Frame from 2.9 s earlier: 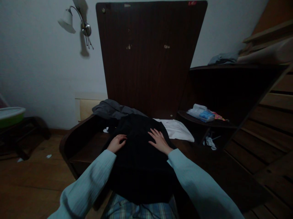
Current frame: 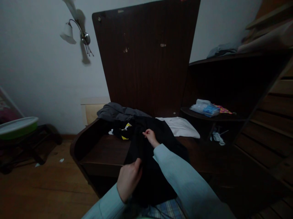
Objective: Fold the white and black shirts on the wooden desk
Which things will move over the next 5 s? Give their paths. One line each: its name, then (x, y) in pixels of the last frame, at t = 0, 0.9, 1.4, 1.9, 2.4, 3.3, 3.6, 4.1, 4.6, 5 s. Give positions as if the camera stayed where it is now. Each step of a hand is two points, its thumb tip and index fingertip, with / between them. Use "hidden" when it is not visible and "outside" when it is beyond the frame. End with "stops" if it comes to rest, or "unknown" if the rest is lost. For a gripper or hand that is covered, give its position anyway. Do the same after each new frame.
left hand: (139, 169)/(140, 166) (143, 172)/(141, 154) (144, 178)/(142, 157) (143, 177)/(142, 158) (141, 187)/(142, 184) (131, 167)/(130, 165) (130, 165)/(128, 167) (129, 165)/(127, 167) (127, 165)/(124, 166) (145, 142)/(146, 142)
right hand: (143, 133)/(146, 133) (142, 133)/(140, 125) (140, 127)/(139, 121) (135, 147)/(133, 140) (134, 146)/(133, 139) (142, 139)/(140, 136) (142, 140)/(139, 137) (142, 140)/(139, 137) (142, 139)/(139, 136) (147, 133)/(144, 132)

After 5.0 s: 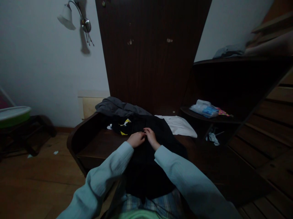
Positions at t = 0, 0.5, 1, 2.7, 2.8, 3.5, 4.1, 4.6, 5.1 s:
left hand: (144, 139)/(145, 139) (149, 140)/(151, 137) (149, 140)/(151, 137) (149, 126)/(149, 123) (149, 127)/(149, 123) (148, 131)/(150, 125) stops
right hand: (146, 130)/(143, 129) (160, 120)/(160, 118) unknown

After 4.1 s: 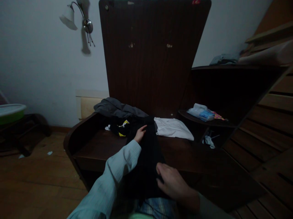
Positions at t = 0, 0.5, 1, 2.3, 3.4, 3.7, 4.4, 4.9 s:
left hand: (145, 132)/(146, 125) (147, 132)/(145, 124) (145, 131)/(146, 126) (144, 132)/(146, 129) (145, 133)/(147, 129) (144, 132)/(146, 129) (143, 130)/(145, 128) (137, 140)/(145, 140)
right hand: (162, 179)/(159, 175) (153, 160)/(149, 154) (149, 151)/(146, 146) (152, 146)/(150, 148) (158, 175)/(157, 176) (161, 181)/(154, 173) (143, 167)/(142, 158) (147, 168)/(142, 158)

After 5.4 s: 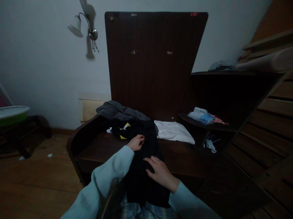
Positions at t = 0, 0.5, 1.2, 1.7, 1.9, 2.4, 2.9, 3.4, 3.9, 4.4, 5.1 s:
left hand: (139, 145)/(143, 146) (142, 143)/(146, 142) (144, 142)/(147, 143) (144, 143)/(146, 143) (144, 143)/(146, 143) (147, 142)/(148, 141) (147, 142)/(148, 140) (145, 140)/(147, 138) stops
right hand: (148, 171)/(143, 161) (149, 169)/(150, 168) (169, 198)/(162, 190) (181, 204)/(169, 197) (169, 192)/(160, 183) (148, 164)/(146, 153) (149, 165)/(145, 154) (150, 163)/(146, 156) (151, 163)/(147, 157) (153, 158)/(153, 161) (150, 168)/(145, 157)

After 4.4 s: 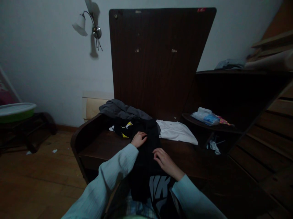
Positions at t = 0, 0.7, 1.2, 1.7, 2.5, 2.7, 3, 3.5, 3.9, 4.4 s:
black T-shirt with gray logo: (148, 164) (148, 164) (148, 164) (148, 165) (148, 163) (147, 164) (147, 163) (150, 164) (151, 163) (152, 157)
left hand: (147, 137)/(147, 136) (146, 139)/(148, 135) (146, 139)/(148, 136) (147, 139)/(148, 137) (146, 139)/(148, 137) (150, 147)/(152, 144) (151, 153)/(152, 146) (154, 161)/(155, 152) (154, 162)/(155, 152) (157, 160)/(157, 150)
right hand: (155, 157)/(154, 160) (151, 167)/(147, 156) (155, 159)/(154, 162) (151, 169)/(147, 159) (152, 170)/(147, 160) (152, 174)/(146, 159) (153, 190)/(148, 168) (147, 130)/(148, 125) (147, 131)/(148, 128) (151, 113)/(150, 111)

